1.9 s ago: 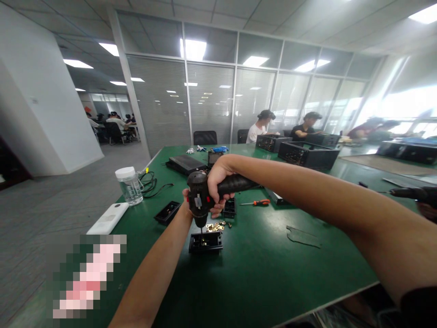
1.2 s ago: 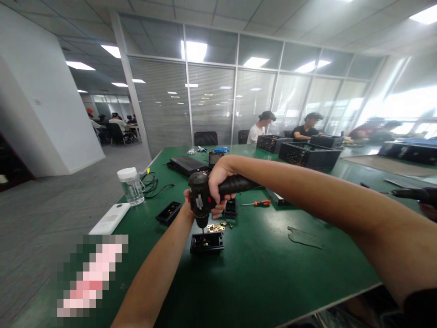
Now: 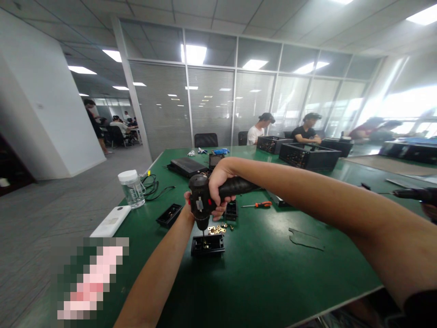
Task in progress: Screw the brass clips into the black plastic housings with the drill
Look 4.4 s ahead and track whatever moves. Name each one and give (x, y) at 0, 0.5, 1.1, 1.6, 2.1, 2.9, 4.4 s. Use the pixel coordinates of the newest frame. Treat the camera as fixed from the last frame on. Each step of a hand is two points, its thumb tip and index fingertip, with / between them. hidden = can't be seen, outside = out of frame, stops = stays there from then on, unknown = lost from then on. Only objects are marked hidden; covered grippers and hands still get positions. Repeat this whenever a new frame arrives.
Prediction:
right hand: (217, 209)/(219, 208) (217, 209)/(219, 206) (217, 209)/(218, 208) (217, 208)/(218, 207) (217, 208)/(218, 207) (215, 204)/(217, 203) (213, 200)/(217, 201)

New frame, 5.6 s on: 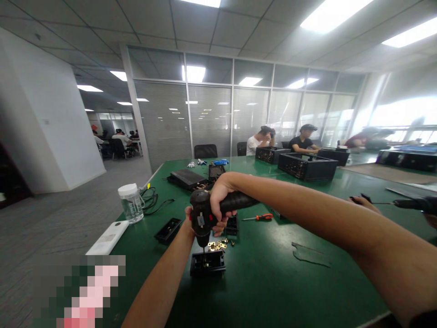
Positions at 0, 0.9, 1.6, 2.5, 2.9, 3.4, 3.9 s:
right hand: (206, 204)/(214, 210) (207, 206)/(214, 213) (206, 205)/(215, 213) (205, 203)/(214, 212) (207, 211)/(215, 216) (212, 217)/(215, 218) (213, 216)/(216, 217)

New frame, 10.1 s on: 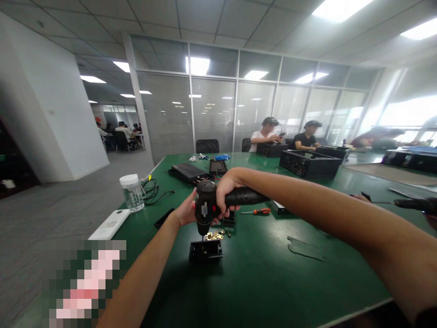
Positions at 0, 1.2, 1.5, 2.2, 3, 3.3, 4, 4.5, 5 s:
black cordless drill: (213, 198) (227, 201) (231, 202) (241, 190) (244, 193) stops
black plastic housing: (206, 251) (182, 212) (177, 184) (180, 181) (181, 185) stops
left hand: (199, 192)/(216, 212) (176, 213)/(174, 198) (167, 176)/(177, 176) (168, 171)/(180, 173) (165, 171)/(180, 175) (164, 169)/(181, 175) (167, 172)/(178, 177) (166, 171)/(176, 174) (168, 176)/(178, 175)

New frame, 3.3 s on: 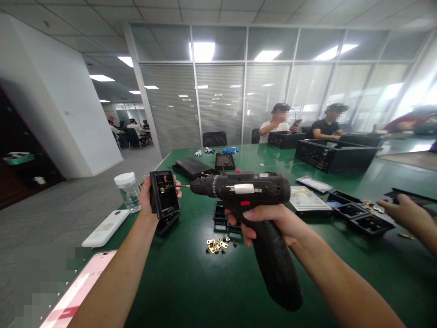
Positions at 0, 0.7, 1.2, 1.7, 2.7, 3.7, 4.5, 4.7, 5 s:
left hand: (148, 170)/(171, 176) (154, 173)/(170, 178) (153, 172)/(166, 176) (151, 179)/(167, 177) (148, 176)/(162, 174) (145, 173)/(167, 174) (143, 171)/(163, 173) stops
right hand: (247, 216)/(233, 214) (246, 218)/(233, 215) (249, 219)/(236, 218) (250, 219)/(236, 217) (252, 219)/(235, 215) (253, 216)/(237, 212) stops

